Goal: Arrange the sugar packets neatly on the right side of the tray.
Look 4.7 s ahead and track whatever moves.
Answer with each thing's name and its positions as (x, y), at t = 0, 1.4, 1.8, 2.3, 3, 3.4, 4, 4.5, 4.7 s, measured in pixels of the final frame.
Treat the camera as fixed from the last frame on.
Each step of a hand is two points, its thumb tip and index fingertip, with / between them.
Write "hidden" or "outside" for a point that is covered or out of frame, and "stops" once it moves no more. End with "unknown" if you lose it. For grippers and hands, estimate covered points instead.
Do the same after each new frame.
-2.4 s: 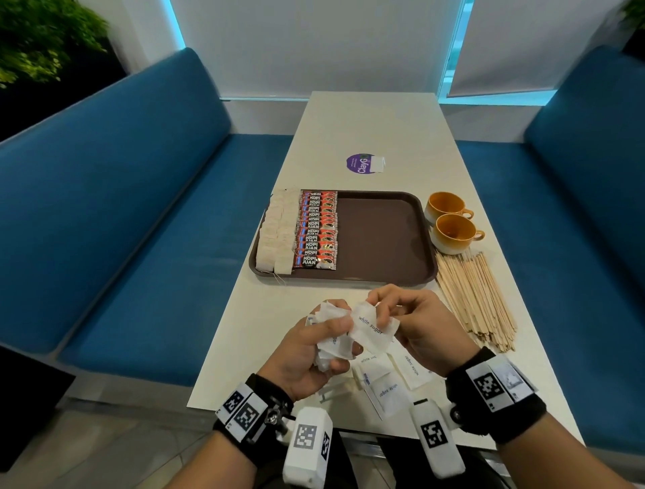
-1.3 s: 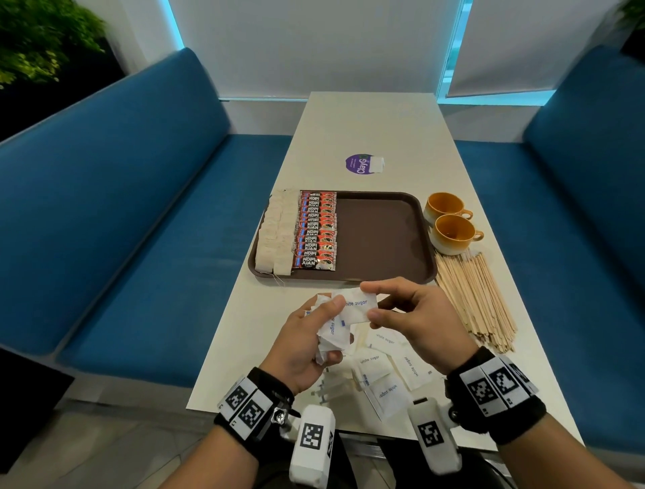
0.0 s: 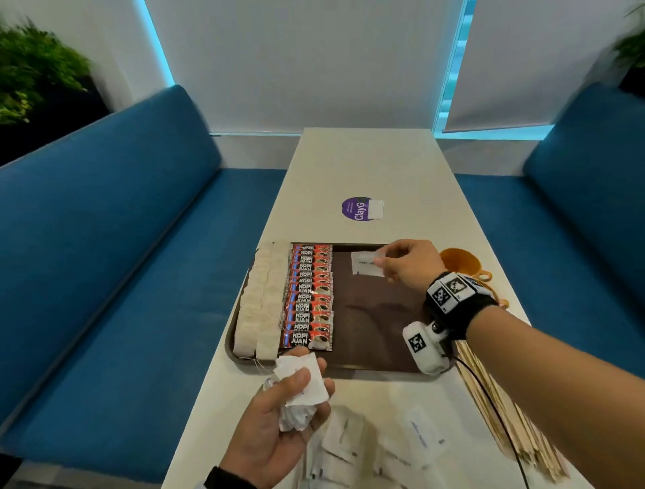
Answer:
bunch of white sugar packets: (298, 395) (290, 367) (293, 400) (311, 478) outside outside outside (317, 486) (310, 465)
white sugar packet: (368, 264) (348, 249) stops
white sugar packet: hidden hidden hidden (340, 477) (364, 471) outside (376, 485) (373, 470) (375, 427)
left hand: (318, 394)/(322, 358) (299, 382)/(305, 345) (323, 411)/(319, 362) (334, 448)/(340, 414) (346, 479)/(332, 439) (339, 471)/(363, 471) (363, 475)/(350, 451) (346, 446)/(344, 436) (327, 417)/(324, 410)
right hand: (375, 259)/(378, 258) (352, 246)/(363, 233) (354, 286)/(355, 284) (351, 473)/(354, 436) (380, 464)/(378, 452) outside/(399, 482) (388, 476)/(386, 440) (389, 458)/(390, 448) (392, 426)/(393, 413)

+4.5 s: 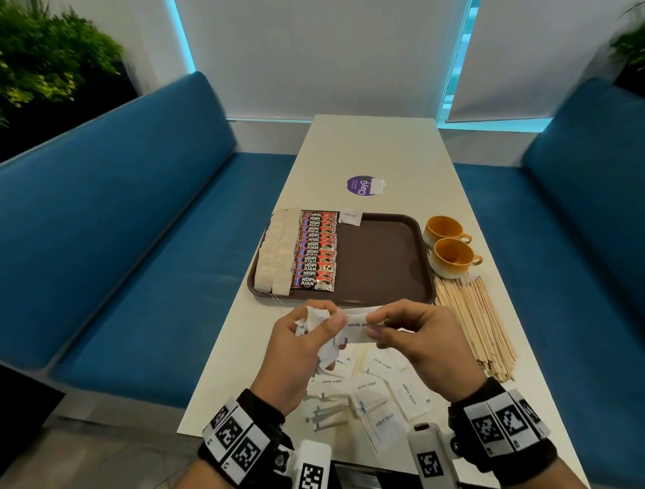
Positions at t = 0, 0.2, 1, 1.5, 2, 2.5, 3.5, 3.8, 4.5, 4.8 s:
bunch of white sugar packets: (321, 340) (317, 334) (307, 305) (303, 301) (301, 302) (300, 302) (309, 341) (314, 360) (325, 364) (317, 356)
white sugar packet: (359, 325) (362, 307) (354, 220) (349, 221) stops
white sugar packet: hidden hidden hidden hidden hidden hidden (323, 316) (332, 334) (351, 328) (348, 329)
left hand: (342, 315)/(341, 313) (330, 303)/(327, 303) (335, 299)/(326, 294) (321, 305)/(320, 300) (329, 308)/(322, 304) (328, 308)/(321, 309) (329, 335)/(339, 315) (339, 340)/(339, 331) (352, 345)/(348, 338) (338, 337)/(335, 329)
right hand: (371, 330)/(372, 322) (375, 314)/(376, 304) (360, 219)/(366, 216) (352, 223)/(359, 221) (353, 223)/(359, 219) (351, 221)/(359, 214) (344, 305)/(340, 299) (345, 334)/(349, 340) (366, 344)/(345, 336) (364, 333)/(361, 323)

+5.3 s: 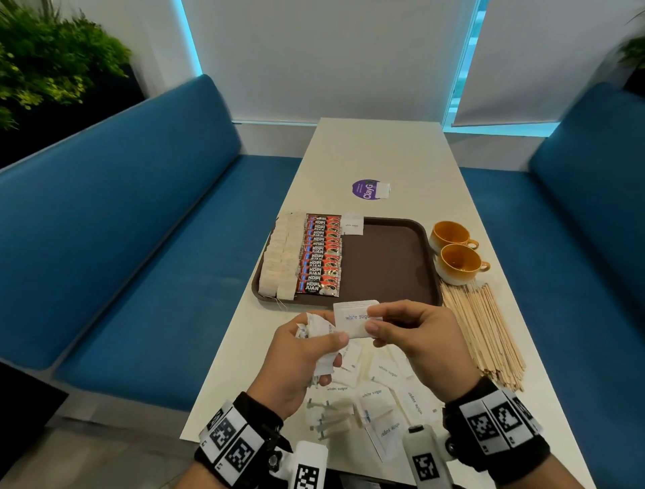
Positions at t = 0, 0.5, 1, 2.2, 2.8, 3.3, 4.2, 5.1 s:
bunch of white sugar packets: (321, 345) (304, 317) (304, 313) (299, 311) (324, 355) (331, 367) (329, 351) (313, 325)
white sugar packet: (356, 319) (363, 233) (351, 228) stops
white sugar packet: hidden hidden hidden hidden (351, 333) (378, 317) (363, 323) (352, 296)
left hand: (347, 338)/(338, 323) (319, 302)/(322, 288) (320, 307)/(325, 288) (310, 319)/(320, 285) (352, 345)/(355, 326) (364, 338)/(355, 337) (357, 324)/(357, 315) (320, 284)/(331, 295)
right hand: (371, 328)/(372, 314) (372, 240)/(375, 234) (357, 234)/(360, 228) (358, 219)/(357, 217) (355, 328)/(358, 329) (384, 327)/(384, 310) (379, 327)/(375, 311) (367, 308)/(365, 292)

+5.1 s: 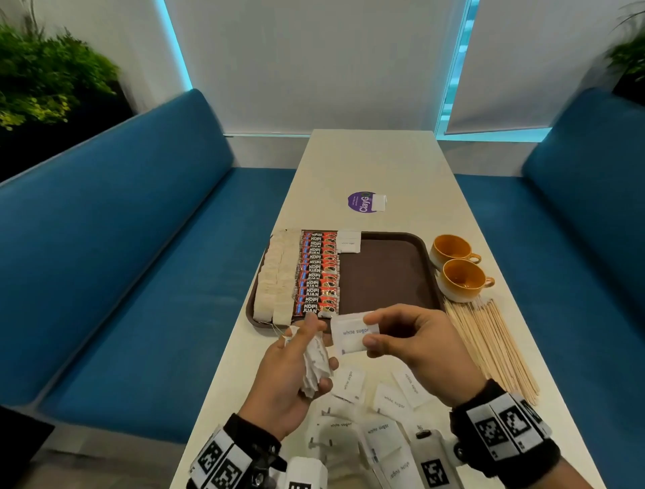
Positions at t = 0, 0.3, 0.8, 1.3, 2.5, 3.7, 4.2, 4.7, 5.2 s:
bunch of white sugar packets: (312, 361) (305, 345) (304, 345) (302, 346) (321, 408) (320, 406) (318, 396) (309, 380) (299, 355)
white sugar packet: (354, 332) (358, 267) (348, 246) stops
white sugar packet: hidden hidden hidden hidden (335, 384) (381, 361) (359, 363) (357, 353) (358, 264)
left hand: (319, 315)/(330, 325) (326, 332)/(324, 315) (329, 341)/(327, 328) (324, 343)/(324, 333) (346, 373)/(346, 370) (338, 364)/(344, 367) (348, 376)/(341, 366) (333, 352)/(329, 355) (312, 342)/(319, 321)
right hand: (370, 341)/(368, 323) (367, 277)/(368, 267) (353, 254)/(354, 248) (352, 251)/(353, 245) (358, 397)/(355, 390) (382, 373)/(373, 354) (376, 377)/(372, 366) (373, 363)/(369, 343) (365, 270)/(364, 261)

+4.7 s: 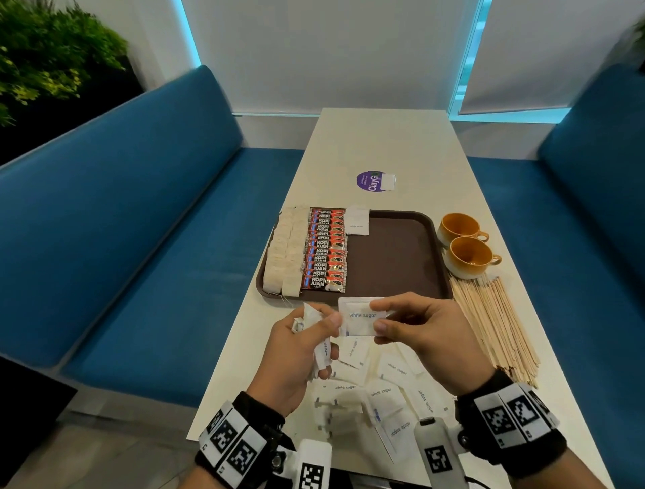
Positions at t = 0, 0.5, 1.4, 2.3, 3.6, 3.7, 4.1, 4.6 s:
bunch of white sugar packets: (316, 340) (308, 320) (302, 312) (323, 357) (320, 356) (321, 355) (327, 362) (328, 355)
white sugar packet: (363, 317) (366, 238) (356, 229) stops
white sugar packet: hidden hidden hidden (339, 340) (355, 334) (357, 339) (364, 344) (365, 337)
left hand: (340, 315)/(336, 318) (320, 307)/(327, 290) (318, 310)/(324, 297) (346, 353)/(349, 321) (347, 344)/(341, 328) (349, 347)/(343, 328) (349, 334)/(349, 334) (356, 342)/(352, 333)
right hand: (378, 325)/(375, 308) (373, 244)/(372, 235) (361, 231)/(361, 225) (354, 332)/(354, 323) (379, 330)/(380, 311) (374, 335)/(373, 318) (373, 352)/(371, 323) (382, 335)/(380, 316)

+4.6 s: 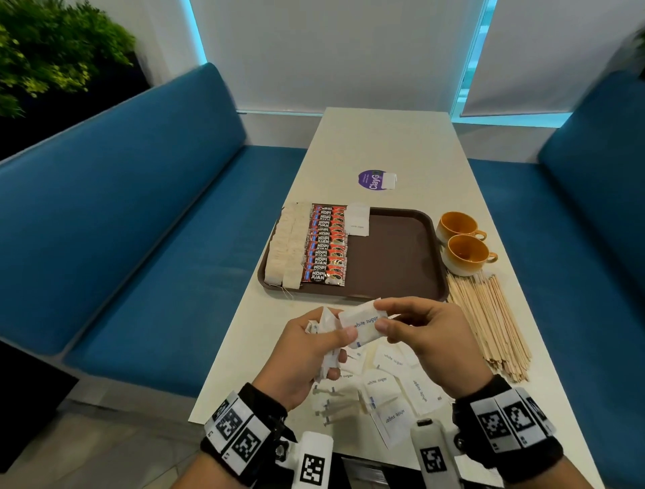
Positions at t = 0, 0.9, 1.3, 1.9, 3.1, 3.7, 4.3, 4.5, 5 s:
bunch of white sugar packets: (326, 342) (313, 305) (309, 298) (310, 303) (324, 349) (324, 351) (320, 341) (306, 334) (303, 324)
white sugar packet: (363, 324) (359, 252) (361, 229) stops
white sugar packet: hidden hidden hidden hidden (371, 332) (368, 336) (358, 329) (363, 310) (367, 243)
left hand: (354, 330)/(350, 322) (335, 294)/(328, 282) (323, 301)/(329, 279) (323, 309)/(331, 289) (343, 315)/(348, 320) (356, 344)/(349, 321) (341, 315)/(340, 317) (325, 305)/(324, 308) (320, 314)/(319, 300)
right hand: (379, 323)/(378, 305) (370, 263)/(369, 248) (368, 237)/(366, 226) (363, 232)/(364, 225) (381, 348)/(385, 332) (404, 329)/(385, 316) (372, 341)/(368, 319) (375, 322)/(372, 301) (374, 251)/(374, 231)

